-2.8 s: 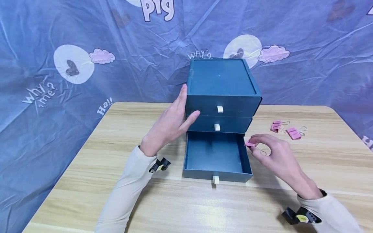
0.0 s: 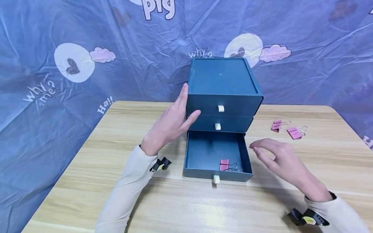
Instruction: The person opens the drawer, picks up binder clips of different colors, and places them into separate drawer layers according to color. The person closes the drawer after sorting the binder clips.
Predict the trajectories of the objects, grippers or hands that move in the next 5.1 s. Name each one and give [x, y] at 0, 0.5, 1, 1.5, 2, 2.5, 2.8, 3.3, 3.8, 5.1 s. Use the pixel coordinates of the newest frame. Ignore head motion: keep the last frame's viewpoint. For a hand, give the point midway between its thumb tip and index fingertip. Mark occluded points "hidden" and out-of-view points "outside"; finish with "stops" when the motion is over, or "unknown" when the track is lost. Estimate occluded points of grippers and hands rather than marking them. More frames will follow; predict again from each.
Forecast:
pink binder clip: [295, 133] [295, 133] [295, 133] [292, 133] [287, 133] [283, 133] [284, 134] [279, 138] [277, 137] [237, 143]
right hand: [258, 150] [286, 136] [299, 130] [291, 129] [283, 136] [295, 131] [293, 135] [281, 140] [282, 139] [238, 147]

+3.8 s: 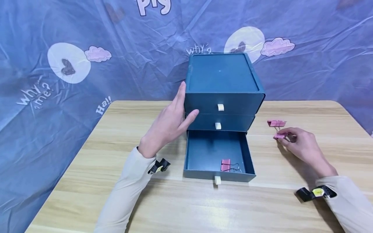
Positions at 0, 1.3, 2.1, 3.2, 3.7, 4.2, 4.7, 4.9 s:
pink binder clip: [280, 136] [238, 146] [205, 162] [206, 166] stops
pink binder clip: [277, 124] [277, 124] [277, 124] [277, 124] [274, 123] [271, 126] [257, 143] [246, 147]
right hand: [285, 137] [239, 148] [206, 163] [288, 117] [278, 123] [274, 126] [258, 143] [246, 148]

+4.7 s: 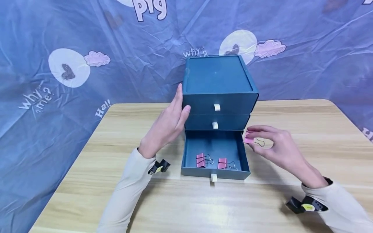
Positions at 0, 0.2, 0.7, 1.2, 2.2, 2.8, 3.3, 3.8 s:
pink binder clip: [249, 138] [240, 142] [219, 150] [219, 148] [219, 140] [219, 140] [219, 140] hidden
blue plastic drawer with white tab: [214, 156] [214, 156] [214, 156] [214, 156] [215, 156] [217, 150] [215, 142] hidden
right hand: [253, 140] [242, 145] [223, 153] [225, 150] [209, 185] [210, 170] [210, 153] unknown

